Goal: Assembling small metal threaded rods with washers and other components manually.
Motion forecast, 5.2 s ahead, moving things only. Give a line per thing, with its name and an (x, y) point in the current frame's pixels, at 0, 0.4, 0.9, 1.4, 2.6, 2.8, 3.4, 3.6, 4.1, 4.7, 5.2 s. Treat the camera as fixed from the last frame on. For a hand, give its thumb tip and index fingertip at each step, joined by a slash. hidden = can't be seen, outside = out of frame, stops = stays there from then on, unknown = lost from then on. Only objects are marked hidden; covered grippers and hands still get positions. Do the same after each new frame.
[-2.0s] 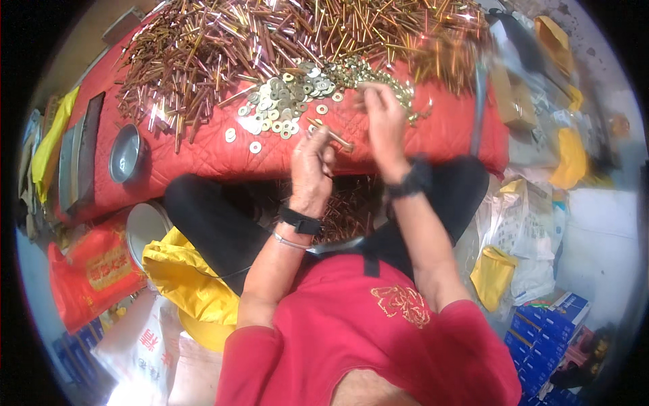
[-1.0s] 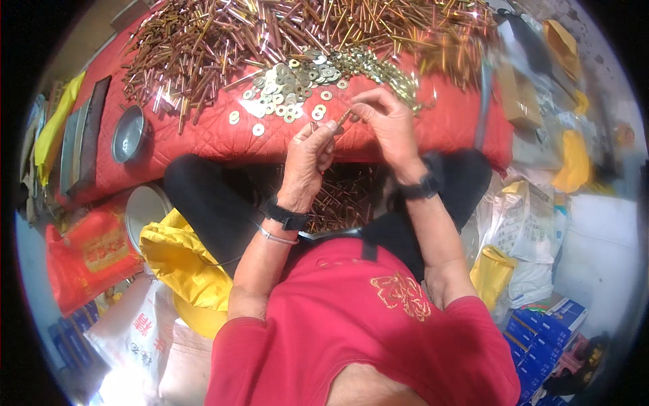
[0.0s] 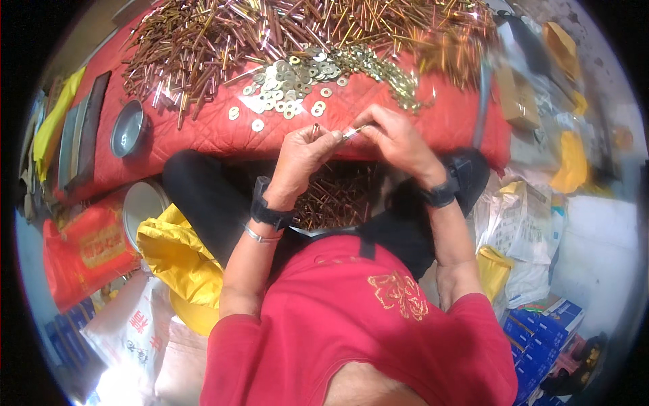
copper-colored metal sleeve: (314, 130) (318, 125) (316, 129) (322, 148) (321, 134) (315, 132) (308, 134) (311, 135) hidden hidden hidden
left hand: (337, 132)/(340, 144) (341, 127)/(342, 139) (338, 136)/(339, 147) (342, 144)/(336, 151) (342, 135)/(339, 146) (341, 135)/(338, 146) (330, 133)/(332, 144) (331, 135)/(333, 145) (332, 152)/(331, 150) (343, 119)/(352, 101) (315, 116)/(313, 113)
right hand: (364, 129)/(361, 124) (366, 122)/(362, 121) (365, 133)/(364, 128) (364, 133)/(365, 135) (358, 120)/(358, 96) (358, 120)/(359, 96) (353, 127)/(347, 112) (351, 129)/(353, 128) (384, 71)/(383, 69) (415, 49)/(412, 41) (386, 112)/(391, 108)

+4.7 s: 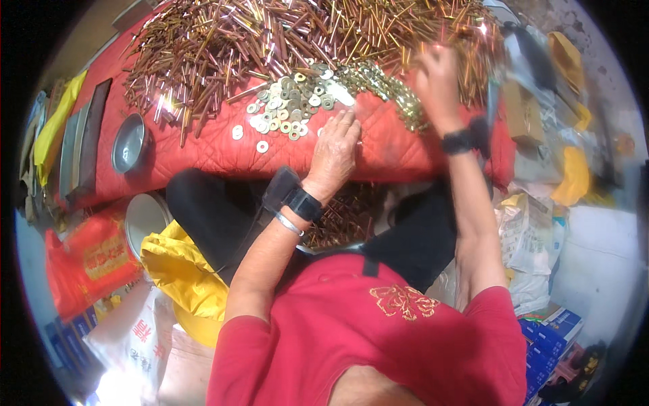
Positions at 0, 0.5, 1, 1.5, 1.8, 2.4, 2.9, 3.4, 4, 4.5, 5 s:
copper-colored metal sleeve: hidden hidden (305, 163) (307, 148) (307, 138) (321, 138) (339, 150) (329, 152) (350, 159) (348, 161) (351, 173)
brass threaded bolt: hidden (382, 127) (356, 128) (353, 134) (351, 138) (347, 147) (349, 158) (336, 139) (361, 150) (359, 152) (361, 166)
small brass nut: hidden hidden hidden hidden hidden hidden hidden hidden (368, 144) (367, 146) (370, 163)
flat metal washer: hidden (296, 115) (298, 129) (292, 130) (293, 129) hidden hidden hidden hidden hidden hidden
left hand: (349, 139)/(358, 121) (321, 136)/(319, 133) (299, 133)/(304, 129) (293, 139)/(294, 129) (294, 136)/(294, 125) (306, 135)/(307, 130) (328, 144)/(333, 141) (329, 145)/(336, 144) (350, 156)/(352, 160) (348, 156)/(353, 164) (354, 168)/(351, 168)
right hand: (423, 66)/(421, 59) (393, 133)/(398, 129) (358, 125)/(356, 121) (352, 114)/(353, 113) (355, 115)/(343, 112) (358, 151)/(351, 143) (369, 110)/(366, 108) (386, 121)/(387, 114) (370, 142)/(366, 138) (370, 147)/(366, 142) (369, 163)/(371, 164)

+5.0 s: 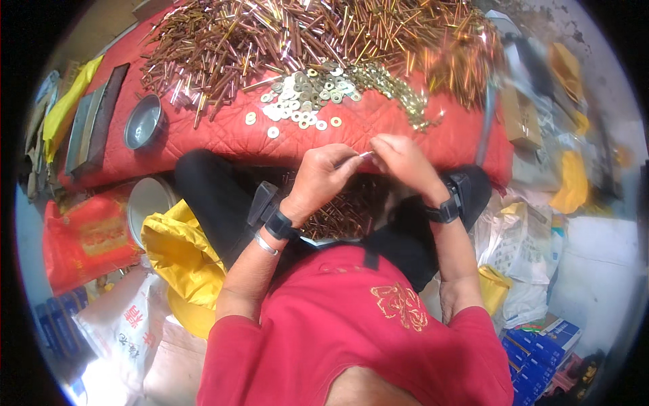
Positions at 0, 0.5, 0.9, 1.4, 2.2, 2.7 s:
copper-colored metal sleeve: (356, 159) (353, 148) (354, 147) (349, 149) (345, 151) (345, 156)
brass threaded bolt: (365, 155) (361, 143) (360, 143) (354, 146) (350, 147) (350, 154)
small brass nut: (373, 153) (367, 140) (365, 140) (359, 143) hidden hidden
left hand: (358, 155)/(356, 155) (352, 147)/(351, 158) (353, 147)/(353, 157) (349, 147)/(349, 157) (340, 147)/(343, 157) (344, 160)/(344, 157)
right hand: (372, 153)/(375, 155) (369, 134)/(362, 109) (367, 128)/(366, 104) (359, 135)/(361, 110) (355, 132)/(354, 111) (356, 148)/(345, 136)

